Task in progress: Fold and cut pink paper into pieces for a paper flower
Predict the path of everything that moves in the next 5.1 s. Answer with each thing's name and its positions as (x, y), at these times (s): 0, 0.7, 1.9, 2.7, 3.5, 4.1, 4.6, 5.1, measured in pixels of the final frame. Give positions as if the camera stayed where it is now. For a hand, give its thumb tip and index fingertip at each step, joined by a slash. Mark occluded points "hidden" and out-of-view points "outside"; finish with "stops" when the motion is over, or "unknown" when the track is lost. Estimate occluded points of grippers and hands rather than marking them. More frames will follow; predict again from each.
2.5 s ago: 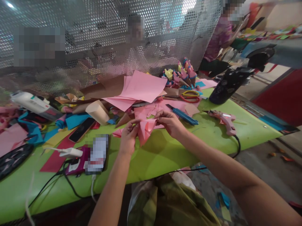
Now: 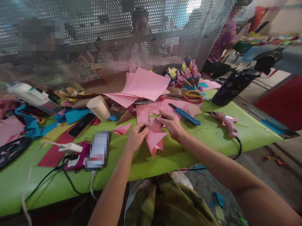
folded pink origami paper: (155, 139) (155, 129) (152, 130) (151, 129) (150, 131) (149, 129) (151, 127) (151, 127)
left hand: (151, 128)/(149, 132) (145, 123)/(148, 118) (148, 126)/(146, 120) (151, 126)/(149, 122) (150, 127)/(147, 127) (146, 124)/(146, 128) (150, 124)/(149, 130) (148, 124)/(149, 133)
right hand: (154, 118)/(159, 122) (157, 115)/(160, 118) (158, 114)/(158, 122) (154, 118)/(157, 120) (151, 122)/(155, 122) (151, 123)/(151, 121) (153, 120)/(157, 123) (153, 121)/(156, 122)

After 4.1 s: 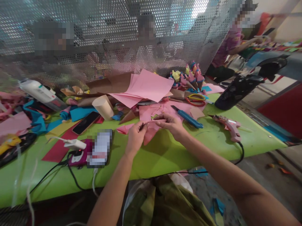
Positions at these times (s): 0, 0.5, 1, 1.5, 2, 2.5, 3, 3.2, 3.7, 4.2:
left hand: (149, 124)/(149, 128) (152, 125)/(152, 131) (151, 124)/(151, 133) (151, 126)/(149, 133) (147, 123)/(146, 128) (149, 127)/(146, 127) (151, 127)/(151, 127) (154, 129)/(153, 130) (148, 123)/(144, 121) (150, 124)/(150, 128)
right hand: (154, 124)/(154, 122) (157, 120)/(160, 123) (156, 121)/(158, 122) (156, 120)/(162, 123) (153, 124)/(158, 127) (155, 122)/(159, 125) (153, 125)/(156, 125) (153, 125)/(155, 126) (156, 122)/(160, 121) (155, 124)/(159, 125)

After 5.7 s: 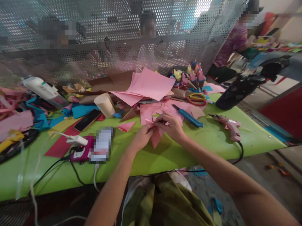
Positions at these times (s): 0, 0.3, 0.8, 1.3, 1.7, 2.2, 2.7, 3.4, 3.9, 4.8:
folded pink origami paper: (156, 133) (156, 134) (157, 136) (158, 136) (160, 137) (160, 131) (152, 126) (152, 130) (152, 131) (150, 128)
left hand: (155, 128)/(160, 127) (154, 131)/(159, 130) (155, 133)/(160, 132) (156, 134)/(161, 134) (158, 134)/(160, 136) (159, 129)/(161, 128) (151, 126)/(154, 127) (151, 127)/(151, 131) (151, 129)/(152, 129) (149, 126)/(149, 130)
right hand: (154, 122)/(155, 125) (153, 123)/(155, 126) (153, 123)/(155, 125) (153, 124)/(154, 121) (155, 123)/(157, 123) (157, 121)/(160, 123) (155, 124)/(157, 125) (155, 129)/(158, 127) stops

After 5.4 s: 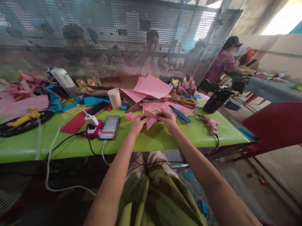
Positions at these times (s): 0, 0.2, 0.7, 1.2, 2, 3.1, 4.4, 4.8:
folded pink origami paper: (150, 119) (152, 119) (150, 114) (150, 114) (152, 112) (149, 115) (152, 118) (152, 120)
right hand: (156, 118)/(156, 116) (159, 117)/(159, 115) (159, 114)/(157, 111) (154, 117)/(157, 120) (155, 116)/(158, 119) (154, 120)/(153, 112) (153, 110)/(155, 112) (154, 111)/(153, 113)

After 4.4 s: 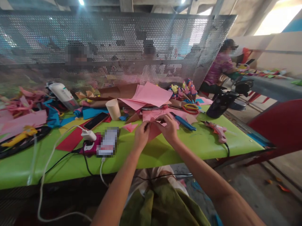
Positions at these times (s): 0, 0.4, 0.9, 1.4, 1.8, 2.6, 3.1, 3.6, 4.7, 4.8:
folded pink origami paper: (154, 129) (154, 131) (154, 133) (154, 135) (151, 125) (150, 130) (147, 131) (149, 125) (153, 130) (154, 131)
left hand: (150, 124)/(153, 124) (150, 125)/(153, 126) (150, 125)/(153, 125) (151, 129)/(155, 127) (151, 127)/(150, 131) (149, 128)/(150, 126) (146, 127)/(147, 128) (150, 124)/(149, 126) (152, 130)/(154, 131) (153, 131)/(154, 132)
right hand: (154, 121)/(156, 122) (155, 122)/(155, 124) (154, 123)/(154, 124) (153, 124)/(154, 124) (158, 120)/(157, 120) (156, 127)/(156, 124) (155, 129)/(154, 127) (154, 127)/(155, 126) stops

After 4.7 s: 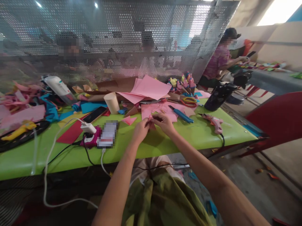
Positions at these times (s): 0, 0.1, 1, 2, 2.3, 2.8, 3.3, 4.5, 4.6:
folded pink origami paper: (151, 123) (152, 124) (152, 118) (152, 117) (154, 116) (154, 117) (153, 117) (150, 115) (150, 115)
right hand: (150, 120)/(150, 118) (151, 120)/(152, 119) (159, 114)/(163, 115) (157, 115)/(160, 115) (158, 114)/(160, 115) (158, 114)/(161, 115) (157, 114)/(160, 116) (155, 115)/(158, 118) (156, 115)/(157, 118)

